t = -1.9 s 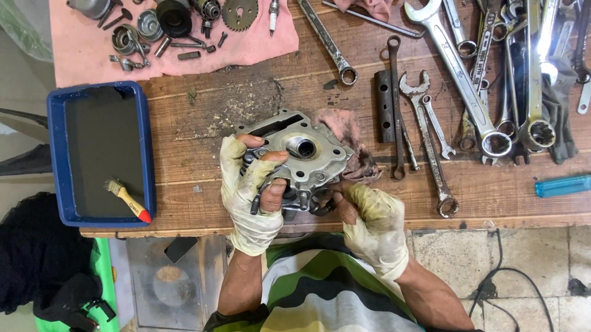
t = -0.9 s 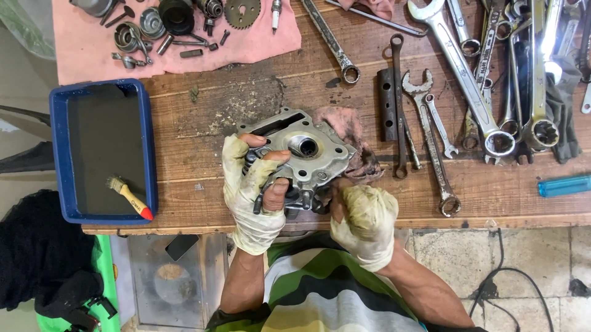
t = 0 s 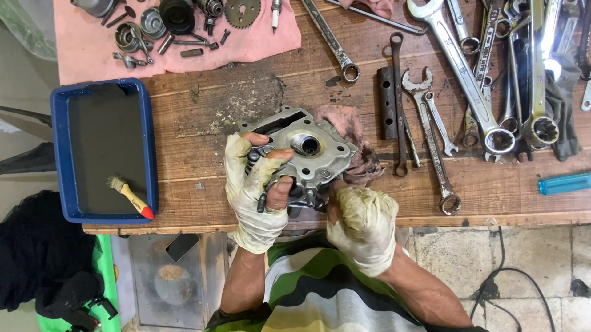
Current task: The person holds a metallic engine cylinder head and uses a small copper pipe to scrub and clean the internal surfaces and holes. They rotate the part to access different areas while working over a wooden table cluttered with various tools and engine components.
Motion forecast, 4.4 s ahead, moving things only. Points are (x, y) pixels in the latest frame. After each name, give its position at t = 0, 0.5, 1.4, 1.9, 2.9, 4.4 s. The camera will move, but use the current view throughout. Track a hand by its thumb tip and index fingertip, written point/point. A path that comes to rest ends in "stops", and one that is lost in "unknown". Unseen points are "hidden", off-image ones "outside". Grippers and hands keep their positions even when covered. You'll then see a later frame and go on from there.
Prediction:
right hand: (333, 198)/(333, 193) (340, 206)/(335, 202) (329, 198)/(332, 201) (327, 205)/(330, 201) (341, 189)/(336, 193) (337, 209)/(342, 200)

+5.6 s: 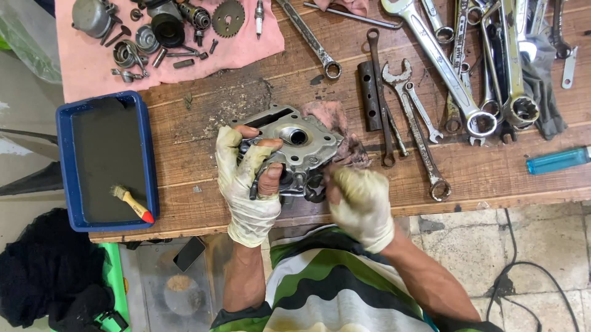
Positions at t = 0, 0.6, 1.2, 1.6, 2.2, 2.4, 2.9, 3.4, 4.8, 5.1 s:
right hand: (325, 179)/(323, 178) (325, 186)/(321, 185) (323, 178)/(322, 182) (326, 178)/(322, 185) (328, 176)/(324, 176) (325, 176)/(322, 183) (328, 182)/(324, 188) (341, 172)/(337, 170) (327, 177)/(322, 178) (324, 179)/(319, 182)

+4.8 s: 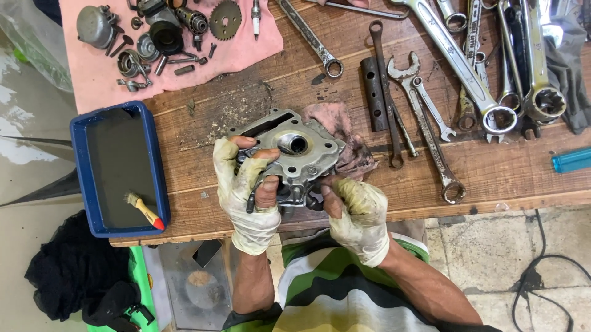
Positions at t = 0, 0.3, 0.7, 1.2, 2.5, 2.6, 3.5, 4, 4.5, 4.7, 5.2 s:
right hand: (328, 184)/(323, 185) (326, 186)/(321, 189) (329, 185)/(324, 187) (327, 186)/(323, 187) (323, 190)/(324, 207) (328, 183)/(325, 187) (330, 186)/(326, 186) (331, 186)/(327, 183) (329, 198)/(325, 185) (330, 188)/(327, 184) (329, 187)/(326, 187)

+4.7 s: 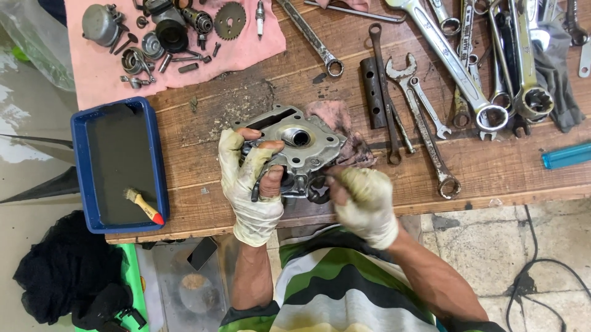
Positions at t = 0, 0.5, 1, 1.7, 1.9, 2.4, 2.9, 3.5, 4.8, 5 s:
small copper pipe: (325, 172) (324, 173) (328, 168) (325, 173) (326, 171) (316, 179) (319, 178) (306, 185) (323, 177) (326, 172)
left hand: (278, 166)/(281, 146) (277, 166)/(280, 146) (275, 167)/(279, 147) (274, 168)/(279, 148) stops
right hand: (330, 183)/(327, 179) (329, 182)/(325, 182) (331, 173)/(328, 174) (326, 181)/(323, 185) (331, 174)/(328, 180) (322, 183)/(318, 181) (324, 181)/(320, 181) (311, 187)/(307, 188) (323, 184)/(322, 196) (324, 182)/(325, 198)

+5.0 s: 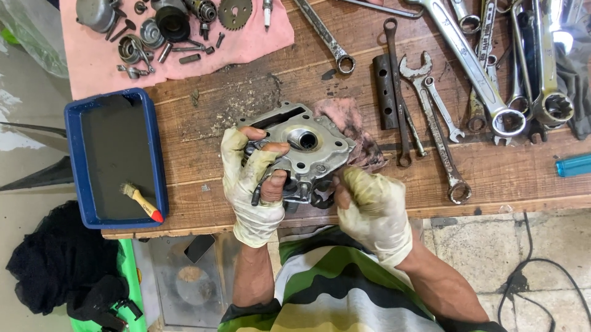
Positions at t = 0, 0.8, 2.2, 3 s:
right hand: (333, 183)/(333, 200) (339, 176)/(336, 180) (333, 186)/(330, 194) (331, 201)/(335, 203)

